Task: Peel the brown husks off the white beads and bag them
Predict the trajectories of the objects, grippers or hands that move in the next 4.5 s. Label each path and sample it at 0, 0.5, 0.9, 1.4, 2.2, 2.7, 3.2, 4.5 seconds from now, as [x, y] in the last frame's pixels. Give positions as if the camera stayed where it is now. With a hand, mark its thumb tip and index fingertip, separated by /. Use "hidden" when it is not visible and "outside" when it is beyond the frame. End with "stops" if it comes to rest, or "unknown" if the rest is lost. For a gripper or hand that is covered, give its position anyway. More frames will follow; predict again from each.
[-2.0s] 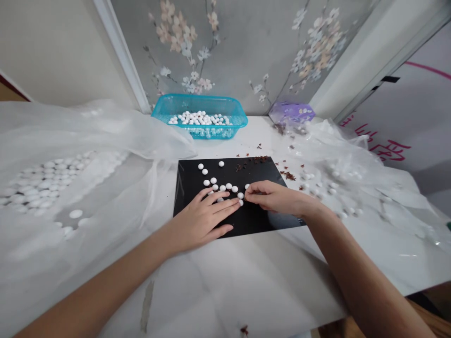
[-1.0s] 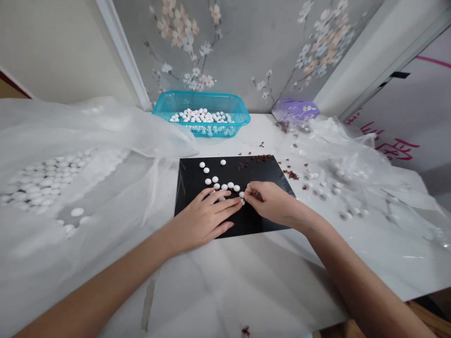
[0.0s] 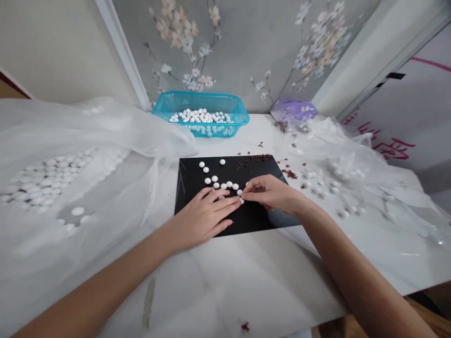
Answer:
white bead: [242, 200] [241, 200] [240, 200] [263, 185] stops
left hand: [231, 221]/[243, 203] [231, 221]/[241, 203] [221, 202]/[232, 190] [214, 187]/[213, 174] [210, 185]/[210, 174] [215, 188]/[215, 177] [197, 172]/[203, 165] [237, 190]/[235, 185]
right hand: [241, 197]/[244, 200] [238, 199]/[252, 200] [239, 198]/[247, 200] [273, 174]/[275, 178] [274, 180]/[274, 183] [249, 174]/[248, 176] [251, 173]/[248, 175] [246, 183]/[241, 187]

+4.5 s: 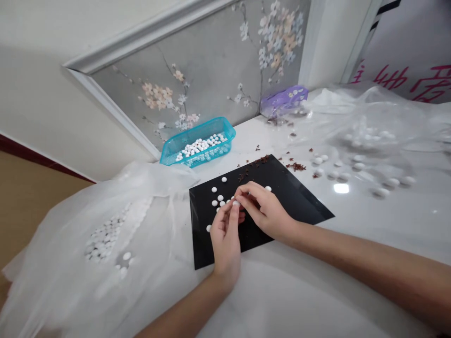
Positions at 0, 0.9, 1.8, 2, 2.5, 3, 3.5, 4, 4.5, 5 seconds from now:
white bead: [235, 204] [231, 203] [232, 204] [231, 204] [231, 205] [233, 203] [214, 189] hidden hidden hidden
left hand: [236, 206]/[237, 201] [230, 206]/[231, 204] [230, 208]/[232, 205] [231, 208]/[233, 205] [231, 206]/[232, 205] [234, 206]/[233, 203] [212, 185]/[211, 190] [215, 182]/[216, 175] [253, 154]/[258, 150] [253, 207]/[254, 204]
right hand: [240, 197]/[239, 202] [237, 208]/[234, 204] [236, 208]/[234, 204] [237, 208]/[234, 204] [236, 207]/[233, 207] [248, 190]/[242, 186] [295, 171]/[290, 172] [281, 160]/[280, 161] [276, 158]/[277, 160] [259, 171]/[257, 174]

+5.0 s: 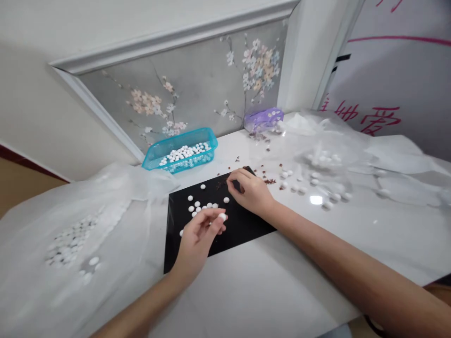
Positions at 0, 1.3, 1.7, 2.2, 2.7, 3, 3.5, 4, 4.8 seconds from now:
white bead: [223, 217] [205, 224] [204, 222] [204, 223] [201, 224] [216, 231] [191, 210] [202, 199] hidden
left hand: [222, 215]/[224, 212] [205, 224]/[207, 226] [203, 224]/[206, 225] [204, 224]/[205, 227] [202, 225]/[203, 218] [214, 237]/[215, 228] [195, 215]/[196, 212] [201, 198]/[203, 196] [205, 191]/[206, 189]
right hand: [233, 183]/[230, 186] [211, 221]/[208, 226] [209, 228]/[206, 224] [208, 228]/[205, 227] [210, 225]/[206, 217] [256, 171]/[260, 174] [260, 183]/[256, 188] [269, 179]/[261, 175] [249, 169]/[247, 172]

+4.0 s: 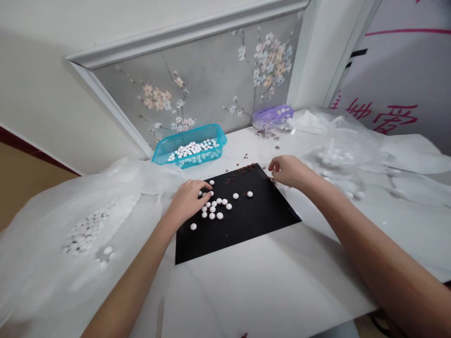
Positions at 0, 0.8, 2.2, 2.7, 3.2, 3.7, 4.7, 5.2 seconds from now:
white bead: [249, 193] [249, 193] [249, 193] [249, 193] [249, 193] [249, 193] [241, 197] hidden
white bead: [211, 182] [216, 183] [221, 207] [219, 205] [218, 205] [217, 206] [221, 216] hidden
left hand: [210, 192]/[212, 191] [215, 185]/[216, 184] [221, 211]/[221, 210] [219, 209]/[220, 206] [218, 209]/[219, 205] [217, 209]/[219, 205] [219, 216]/[213, 190] [225, 225]/[218, 193]
right hand: [278, 176]/[270, 171] [260, 165]/[257, 168] [225, 201]/[224, 206] [225, 211]/[221, 205] [222, 209]/[220, 206] [222, 210]/[220, 207] [238, 185]/[238, 190] [228, 200]/[221, 202]

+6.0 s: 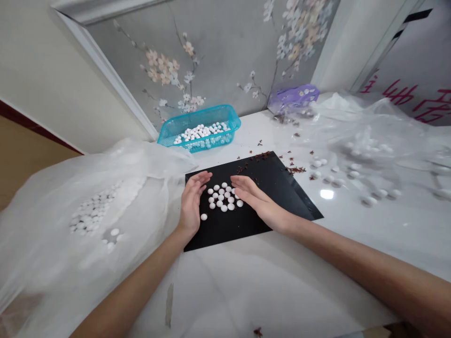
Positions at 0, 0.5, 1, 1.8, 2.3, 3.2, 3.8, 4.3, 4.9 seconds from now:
handful of white beads: [224, 196] [224, 202] [232, 198] [223, 188] [180, 125] hidden hidden hidden hidden
pair of white beads: hidden hidden hidden hidden [211, 197] [214, 200] [160, 108] hidden hidden
left hand: [199, 182]/[206, 175] [236, 224]/[224, 176] [245, 204]/[245, 195] [229, 187]/[232, 185] [189, 118]/[192, 118] [225, 200]/[221, 193] [163, 90]/[167, 92] [169, 138]/[170, 142] [104, 215]/[103, 207]
right hand: [233, 188]/[230, 180] [257, 163]/[255, 160] [263, 165]/[263, 162] [260, 164]/[262, 165] [259, 166]/[260, 166] [257, 169]/[261, 165] [259, 171]/[261, 166] [259, 173]/[260, 168] [259, 176]/[260, 171]

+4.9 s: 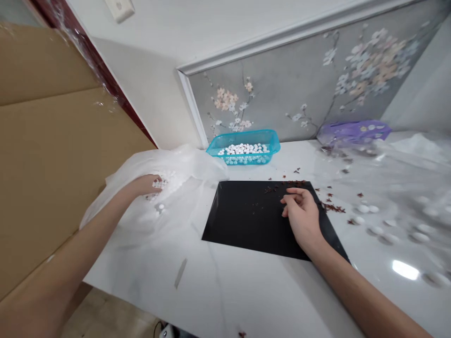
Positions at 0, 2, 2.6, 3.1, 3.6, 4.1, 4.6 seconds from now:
handful of white beads with husks: hidden hidden hidden [170, 176] [166, 172] [171, 173] [222, 188]
left hand: [162, 189]/[162, 183] [172, 179]/[171, 178] [174, 182]/[174, 180] [176, 180]/[175, 177] [169, 179]/[172, 175] [172, 183]/[179, 180] [222, 196]/[230, 193]

